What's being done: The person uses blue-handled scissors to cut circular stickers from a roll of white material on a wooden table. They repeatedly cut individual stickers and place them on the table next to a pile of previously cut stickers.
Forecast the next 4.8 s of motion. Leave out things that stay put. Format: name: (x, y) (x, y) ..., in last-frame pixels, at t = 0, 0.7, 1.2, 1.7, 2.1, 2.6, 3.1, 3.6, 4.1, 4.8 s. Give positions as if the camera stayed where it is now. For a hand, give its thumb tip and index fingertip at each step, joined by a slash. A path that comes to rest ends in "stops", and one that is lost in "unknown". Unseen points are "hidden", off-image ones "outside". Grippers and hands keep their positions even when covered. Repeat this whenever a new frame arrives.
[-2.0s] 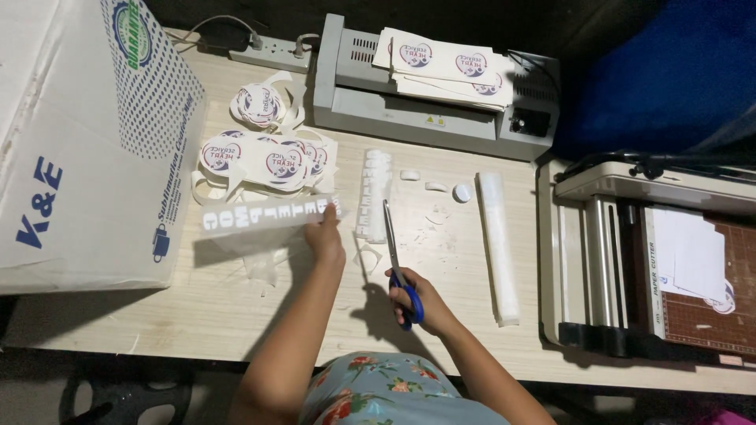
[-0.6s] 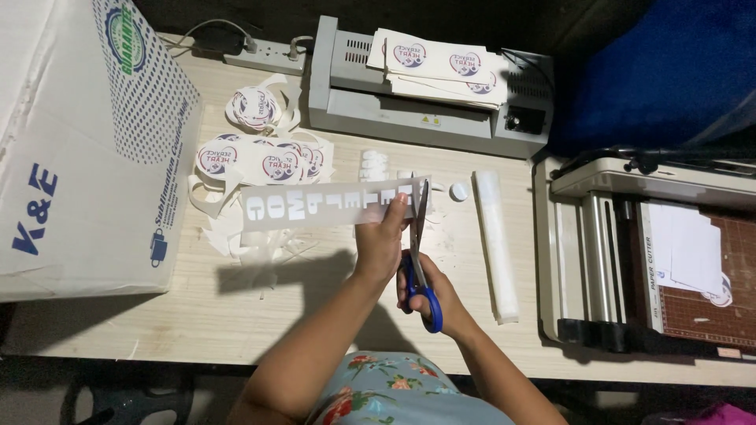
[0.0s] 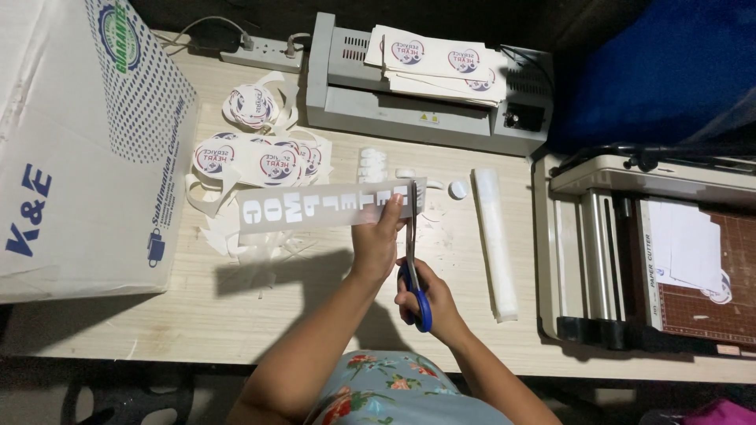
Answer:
blue-handled scissors: (411, 262) (399, 269) (426, 249) (441, 236) (439, 228) (466, 221) (436, 246) (418, 261) (416, 264) (443, 247)
translucent strip with white COMPLETER lettering: (328, 205) (324, 202) (340, 232) (359, 221) (358, 214) (362, 202) stops
small translucent label with white print: hidden hidden hidden (412, 256) (412, 251) (423, 230) (410, 212) (406, 211) (405, 211) (413, 211)
left hand: (397, 199)/(401, 192) (383, 200)/(386, 196) (390, 231)/(391, 234) (409, 250)/(413, 250) (404, 242)/(408, 249) (425, 231)/(426, 228) (413, 211)/(416, 209) (408, 211)/(411, 210) (407, 210)/(411, 209) (412, 213)/(417, 212)
right hand: (394, 294)/(397, 263) (394, 298)/(390, 276) (409, 262)/(413, 249) (424, 251)/(434, 234) (419, 243)/(429, 227) (441, 230)/(455, 214) (416, 271)/(424, 240) (415, 306)/(403, 258) (397, 296)/(402, 265) (438, 278)/(426, 238)

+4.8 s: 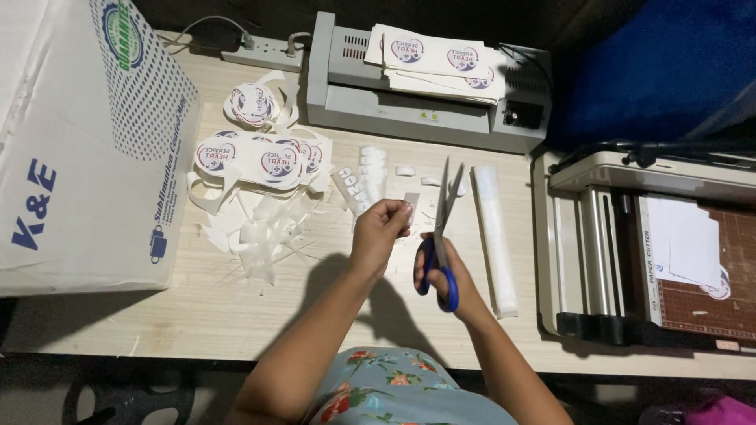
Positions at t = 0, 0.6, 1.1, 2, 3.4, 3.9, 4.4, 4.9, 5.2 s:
blue-handled scissors: (439, 242) (453, 234) (465, 210) (414, 260) (450, 234) (443, 245) stops
small translucent label with white print: (410, 207) (414, 231) (419, 226) (395, 205) (354, 214) (395, 183) (406, 178) (412, 181) (402, 178)
left hand: (408, 209)/(413, 208) (408, 226)/(408, 226) (429, 240)/(420, 230) (402, 202)/(404, 206) (351, 214)/(356, 206) (392, 179)/(391, 181) (407, 181)/(404, 170) (409, 193)/(411, 173) (424, 234)/(425, 231)
right hand: (434, 272)/(423, 234) (424, 273)/(430, 234) (436, 223)/(450, 200) (414, 302)/(396, 258) (444, 253)/(457, 231) (447, 263)/(455, 238) stops

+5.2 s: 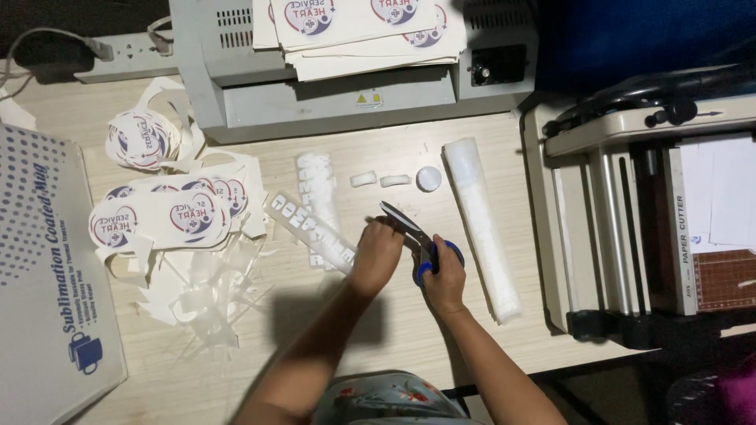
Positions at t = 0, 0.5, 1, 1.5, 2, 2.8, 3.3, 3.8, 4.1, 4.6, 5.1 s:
blue-handled scissors: (425, 242) (426, 238) (413, 226) (361, 228) (410, 227) (391, 236) (389, 227) (390, 268) (357, 347) (350, 338) (354, 327)
translucent strip with white COMPLETER lettering: (314, 234) (314, 234) (314, 234) (300, 234) (348, 220) (330, 313) (345, 235) (280, 188) (258, 191) stops
curled white offcut: (326, 289) (326, 289) (326, 289) (326, 289) (259, 298) hidden hidden hidden hidden hidden hidden
left hand: (396, 237)/(398, 231) (363, 249)/(368, 234) (264, 302)/(254, 293) (308, 261)/(284, 240) (257, 304)/(245, 288) (295, 284)/(279, 256) (337, 245)/(340, 240) (317, 237)/(312, 259) (298, 245)/(289, 265) (303, 249)/(296, 267) (305, 248)/(297, 269)
right hand: (427, 260)/(436, 234) (424, 255)/(437, 232) (409, 250)/(422, 220) (361, 251)/(364, 224) (391, 253)/(408, 226) (393, 272)/(386, 222) (363, 261)/(379, 212) (363, 321)/(375, 251) outside/(341, 322) (347, 414)/(336, 321) (338, 385)/(342, 320)

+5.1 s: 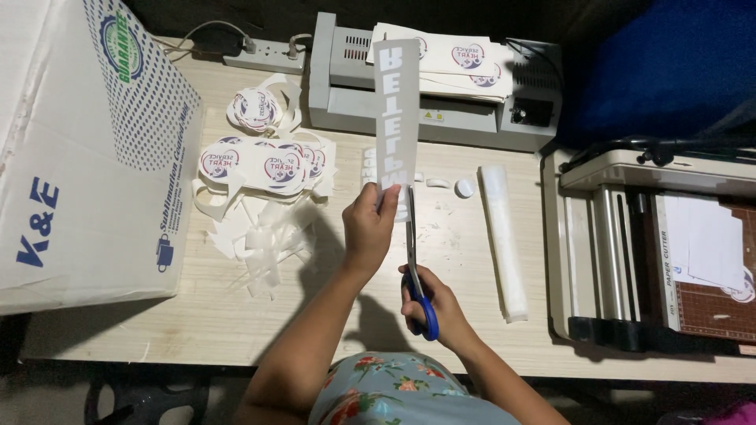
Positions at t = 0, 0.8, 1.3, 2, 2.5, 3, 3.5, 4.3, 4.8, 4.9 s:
blue-handled scissors: (413, 269) (428, 258) (431, 256) (432, 250) (433, 248) (429, 267) (459, 220) (414, 234) (459, 203) (460, 199)
translucent strip with white COMPLETER lettering: (396, 128) (424, 160) (427, 175) (421, 205) (419, 227) (415, 250) (395, 280) (389, 272) (425, 218) (426, 219)
left hand: (398, 189)/(385, 207) (417, 213)/(405, 225) (426, 230)/(418, 233) (419, 257)/(412, 256) (412, 274)/(409, 274) (410, 289)/(412, 287) (378, 301)/(375, 299) (384, 278)/(379, 273) (412, 264)/(409, 239) (420, 262)/(425, 251)
right hand: (398, 305)/(399, 270) (414, 290)/(412, 259) (416, 283)/(412, 258) (422, 273)/(414, 253) (421, 265)/(417, 250) (418, 260)/(409, 256) (438, 241)/(446, 215) (402, 269)/(400, 231) (434, 218)/(447, 201) (434, 211)/(446, 195)

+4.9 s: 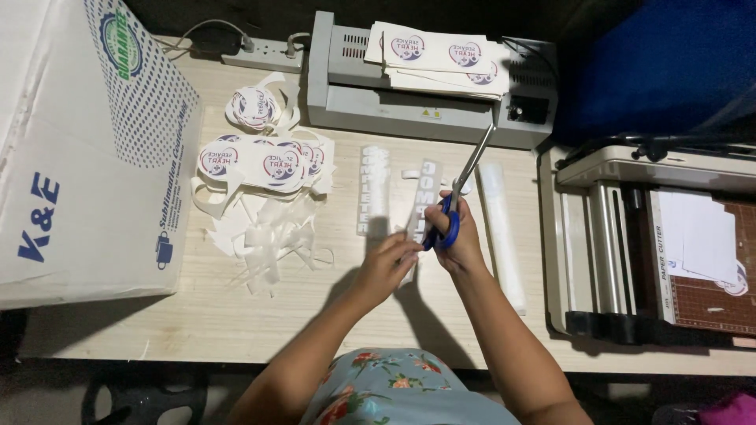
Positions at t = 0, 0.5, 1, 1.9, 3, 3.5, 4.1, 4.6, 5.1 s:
blue-handled scissors: (454, 196) (456, 204) (412, 265) (413, 263) (416, 257) (419, 254) stops
translucent strip with white COMPLETER lettering: (421, 216) (381, 179) (377, 163) (383, 188) (399, 190) (403, 212) (412, 210) (411, 216) (406, 225)
left hand: (416, 258)/(420, 247) (398, 221)/(401, 203) (395, 209)/(397, 183) (398, 218)/(401, 192) (404, 247)/(412, 226) (406, 267)/(413, 247) (417, 219)/(416, 196) (414, 220)/(416, 200) (412, 230)/(415, 208)
right hand: (428, 209)/(440, 193) (433, 228)/(443, 205) (411, 304)/(396, 269) (403, 293)/(397, 272) (405, 278)/(401, 265) (408, 271)/(404, 266) (413, 268)/(409, 258) stops

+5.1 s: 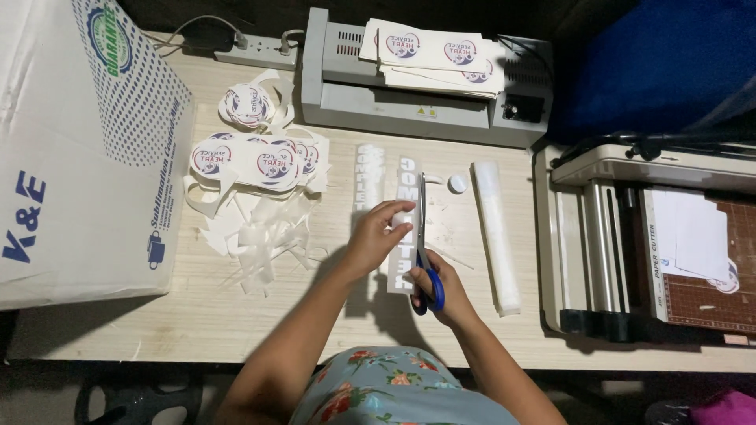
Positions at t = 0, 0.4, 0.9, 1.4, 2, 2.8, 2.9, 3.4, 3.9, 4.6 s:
blue-handled scissors: (423, 250) (425, 249) (446, 243) (475, 248) (451, 242) (449, 234) (435, 237) (448, 237) (437, 250) (436, 249)
translucent strip with white COMPLETER lettering: (405, 223) (403, 244) (399, 248) (462, 231) (446, 233) (425, 236) (408, 248) (360, 202) (366, 201) (368, 203)
thin translucent offcut sliver: (448, 254) (448, 254) hidden hidden (395, 240) (289, 262) hidden hidden hidden hidden
left hand: (411, 228)/(415, 205) (409, 247)/(414, 226) (394, 246)/(401, 231) (425, 264)/(429, 246) (406, 307)/(409, 275) (297, 283)/(284, 281) (338, 275)/(325, 272) (359, 209)/(348, 205) (383, 214)/(355, 191) (378, 187)/(353, 174)
right hand: (411, 267)/(407, 255) (416, 264)/(410, 253) (448, 242)/(430, 243) (455, 262)/(470, 245) (454, 260)/(460, 238) (424, 254)/(436, 238) (411, 256)/(421, 238) (433, 255)/(455, 236) (432, 266)/(447, 244) (425, 262)/(448, 243)

